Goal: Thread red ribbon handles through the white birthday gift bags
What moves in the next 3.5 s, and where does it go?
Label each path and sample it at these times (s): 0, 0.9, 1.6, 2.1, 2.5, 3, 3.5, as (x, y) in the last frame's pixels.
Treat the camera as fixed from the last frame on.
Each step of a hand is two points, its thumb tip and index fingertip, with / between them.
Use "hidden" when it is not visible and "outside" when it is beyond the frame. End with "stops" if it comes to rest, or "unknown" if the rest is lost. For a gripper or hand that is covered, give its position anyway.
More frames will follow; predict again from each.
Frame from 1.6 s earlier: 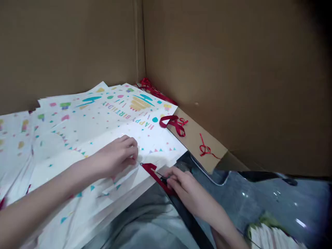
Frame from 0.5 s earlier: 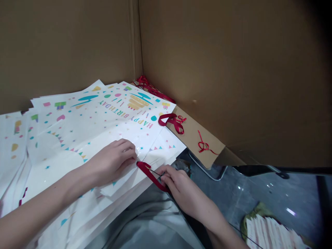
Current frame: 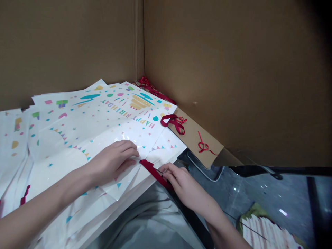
white birthday gift bag: (104, 138) (98, 137) (96, 137) (102, 138) (106, 141) (97, 136) (98, 136)
red ribbon handle: (155, 174) (146, 171) (171, 181) (171, 189) (170, 188) (161, 178) (154, 174)
long metal threading needle: (161, 173) (152, 169) (173, 179) (173, 182) (169, 177) (163, 172) (160, 170)
left hand: (135, 160)/(139, 159) (130, 167)/(138, 167) (130, 166)/(139, 168) (131, 165)/(139, 167) (134, 164)/(140, 164) (123, 155)/(127, 149) (123, 156)/(128, 150)
right hand: (165, 171)/(159, 175) (152, 168)/(148, 169) (190, 187)/(190, 189) (206, 202)/(217, 211) (198, 196)/(198, 202) (191, 197)/(192, 203) (191, 187)/(184, 184)

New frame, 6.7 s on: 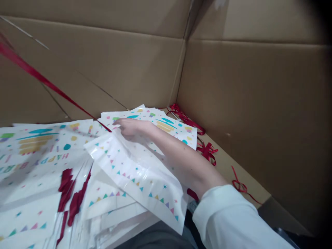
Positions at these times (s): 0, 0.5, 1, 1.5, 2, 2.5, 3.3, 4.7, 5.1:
white birthday gift bag: (145, 169) (20, 73) (116, 143) (78, 219) (107, 164) (114, 153) (121, 145) (125, 147) (128, 148)
red ribbon handle: hidden hidden outside (61, 241) hidden outside (167, 178) (168, 180) (169, 184)
long metal threading needle: hidden hidden (79, 148) (83, 173) hidden (266, 198) (167, 176) (226, 226) (233, 232)
right hand: (125, 130)/(120, 132) (72, 16)/(86, 32) (147, 166)/(137, 166) (108, 185)/(103, 155) unknown

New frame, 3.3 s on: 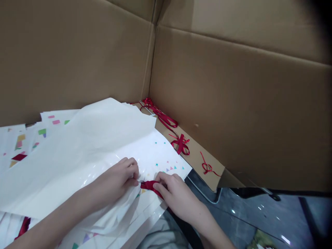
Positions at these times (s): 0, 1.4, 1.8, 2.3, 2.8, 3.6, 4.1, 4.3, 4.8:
white birthday gift bag: (83, 159) (89, 161) (95, 162) (96, 163) (91, 156) (89, 159) (89, 160) (89, 164) (87, 166)
red ribbon handle: (150, 186) (151, 187) (154, 193) (164, 200) (153, 197) (152, 201) (149, 207) (149, 205) (148, 210)
long metal threading needle: (150, 183) (212, 219) (221, 226) (169, 189) (163, 196) (161, 194) (153, 196) (150, 193) (151, 204)
left hand: (133, 179)/(133, 183) (140, 186)/(144, 179) (141, 190)/(146, 180) (137, 189)/(145, 173) (128, 186)/(139, 169) (126, 189)/(137, 170) (125, 190)/(136, 172) (127, 196)/(141, 188) (135, 190)/(136, 194)
right hand: (156, 182)/(156, 190) (157, 186)/(154, 179) (157, 187)/(155, 183) (174, 189)/(171, 188) (170, 205)/(162, 201) (162, 200)/(156, 191) (160, 199)/(158, 204) (156, 201)/(149, 195) (154, 208)/(163, 218)

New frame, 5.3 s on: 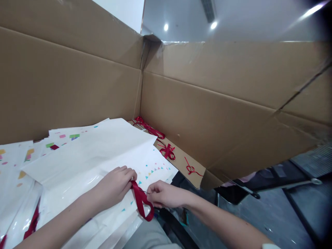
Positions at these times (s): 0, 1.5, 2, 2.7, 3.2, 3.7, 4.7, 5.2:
white birthday gift bag: (93, 166) (103, 166) (107, 163) (115, 162) (134, 166) (143, 172) (139, 172) (138, 172)
red ribbon handle: (142, 201) (147, 199) (145, 197) (149, 196) (155, 196) (86, 168) (83, 171) (83, 171)
long metal threading needle: (146, 193) (150, 188) (145, 188) (156, 189) hidden hidden hidden hidden
left hand: (127, 182)/(133, 185) (128, 188)/(136, 174) (131, 191)/(136, 171) (134, 186)/(136, 168) (146, 190)/(147, 172) (88, 167)/(88, 167) (85, 169)/(82, 175) (85, 169)/(84, 172)
right hand: (149, 201)/(154, 204) (157, 192)/(155, 195) (157, 192)/(155, 193) (184, 197)/(172, 197) (153, 186)/(152, 197) (174, 175)/(180, 185) (169, 175)/(172, 184) (169, 174)/(175, 184)

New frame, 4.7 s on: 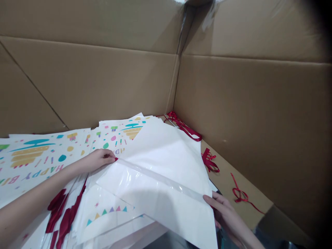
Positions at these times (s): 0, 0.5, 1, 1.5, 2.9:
left hand: (116, 159)/(115, 163) (116, 159)/(116, 160) (112, 157)/(115, 158) (114, 158)/(115, 162) (73, 159)/(75, 159)
right hand: (202, 193)/(204, 204) (201, 192)/(210, 207) (201, 191)/(205, 204) (200, 189)/(202, 201) (208, 188)/(206, 187)

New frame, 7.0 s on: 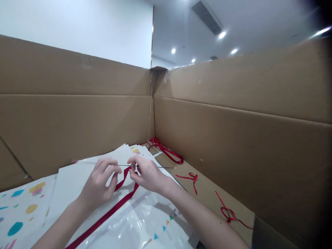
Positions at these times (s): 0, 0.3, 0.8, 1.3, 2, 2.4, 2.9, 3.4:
long metal threading needle: (127, 165) (127, 167) (131, 172) (176, 162) (158, 164) (140, 164) (150, 170) (153, 178)
red ribbon handle: (119, 201) (120, 202) (118, 205) (141, 182) (120, 192) (118, 191) (116, 188) (115, 188)
left hand: (116, 174)/(121, 174) (112, 188)/(116, 194) (124, 176)/(117, 187) (104, 167)/(97, 175) (96, 159)/(96, 162) (105, 167)/(104, 166) (103, 164)/(113, 166) (107, 172)/(111, 186)
right hand: (132, 170)/(127, 166) (132, 166)/(130, 162) (134, 173)/(132, 173) (170, 161)/(171, 163) (162, 173)/(162, 172) (147, 173)/(147, 180) (162, 179)/(160, 184) (162, 184)/(158, 185)

